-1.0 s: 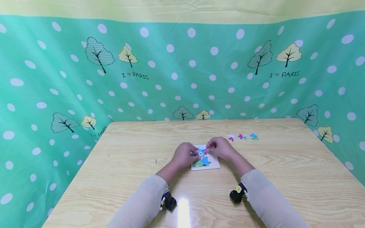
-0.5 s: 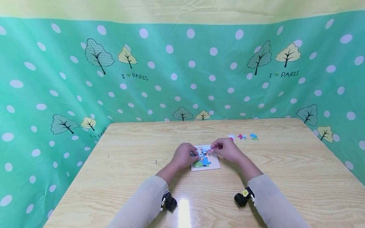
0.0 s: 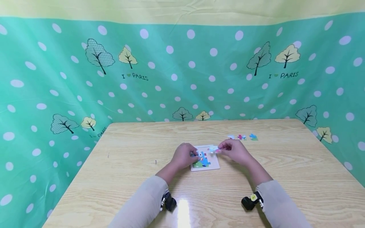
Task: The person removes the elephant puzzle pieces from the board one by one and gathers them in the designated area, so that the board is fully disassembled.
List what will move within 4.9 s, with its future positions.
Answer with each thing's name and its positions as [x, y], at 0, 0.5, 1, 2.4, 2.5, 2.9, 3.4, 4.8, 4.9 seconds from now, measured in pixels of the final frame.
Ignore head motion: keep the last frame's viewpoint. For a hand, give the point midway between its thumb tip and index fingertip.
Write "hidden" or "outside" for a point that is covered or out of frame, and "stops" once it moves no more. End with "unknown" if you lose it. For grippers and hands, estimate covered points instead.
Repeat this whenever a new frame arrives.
light blue and pink puzzle piece: [214, 149] [222, 148] [231, 147] [234, 149] stops
right hand: [217, 151] [225, 150] [234, 149] [238, 148] [238, 148] [236, 145] [223, 147] [203, 158] [204, 158]

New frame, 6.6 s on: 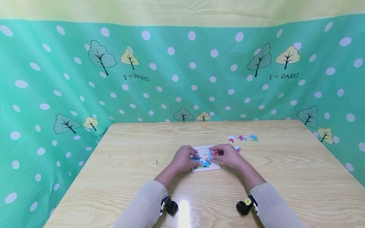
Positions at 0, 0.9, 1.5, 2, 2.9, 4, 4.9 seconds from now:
blue elephant eye puzzle piece: [208, 154] [219, 153] [230, 152] [239, 149] [247, 149] stops
right hand: [209, 154] [220, 154] [232, 153] [240, 151] [249, 150] [250, 148] [247, 146]

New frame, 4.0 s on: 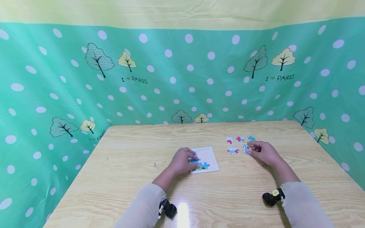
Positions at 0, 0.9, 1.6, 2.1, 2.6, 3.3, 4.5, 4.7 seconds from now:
right hand: [248, 149] [244, 147] [235, 146] [226, 147] [218, 151] [206, 160] [204, 167] [205, 167]

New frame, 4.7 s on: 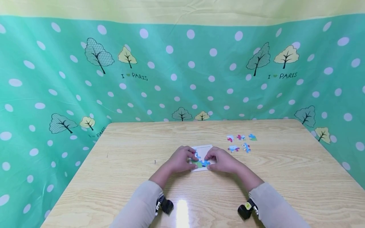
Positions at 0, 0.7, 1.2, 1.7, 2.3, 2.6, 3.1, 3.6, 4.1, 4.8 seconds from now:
blue and green puzzle piece: [204, 163] [205, 163] [210, 160] [215, 159] [224, 156] [229, 154] [238, 151] [247, 148] [253, 146] [257, 147]
right hand: [205, 165] [206, 163] [212, 160] [217, 159] [225, 156] [231, 154] [240, 151] [249, 148] [256, 145] [259, 148]

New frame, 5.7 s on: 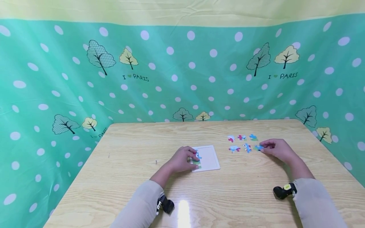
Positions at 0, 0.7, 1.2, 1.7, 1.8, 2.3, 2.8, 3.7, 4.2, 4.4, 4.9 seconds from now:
left hand: [197, 165] [197, 165] [197, 166] [197, 166] [197, 166] [197, 166] [197, 165] [193, 159] [191, 157] [191, 158] [191, 161]
right hand: [261, 148] [258, 145] [251, 148] [240, 152] [238, 152] [225, 152] [212, 152] [197, 155] stops

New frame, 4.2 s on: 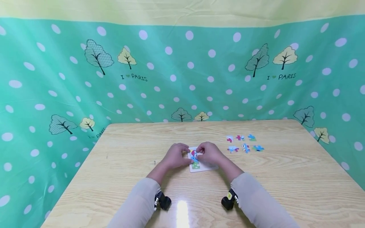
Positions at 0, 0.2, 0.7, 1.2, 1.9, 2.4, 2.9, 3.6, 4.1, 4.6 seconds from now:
yellow and red puzzle piece: [194, 153] [194, 153] [194, 153] [194, 152] [196, 148] [201, 147] [206, 147] [214, 149] [222, 151] [230, 153]
right hand: [195, 157] [195, 157] [195, 157] [195, 155] [198, 151] [202, 150] [208, 150] [216, 151] [224, 154] [232, 156]

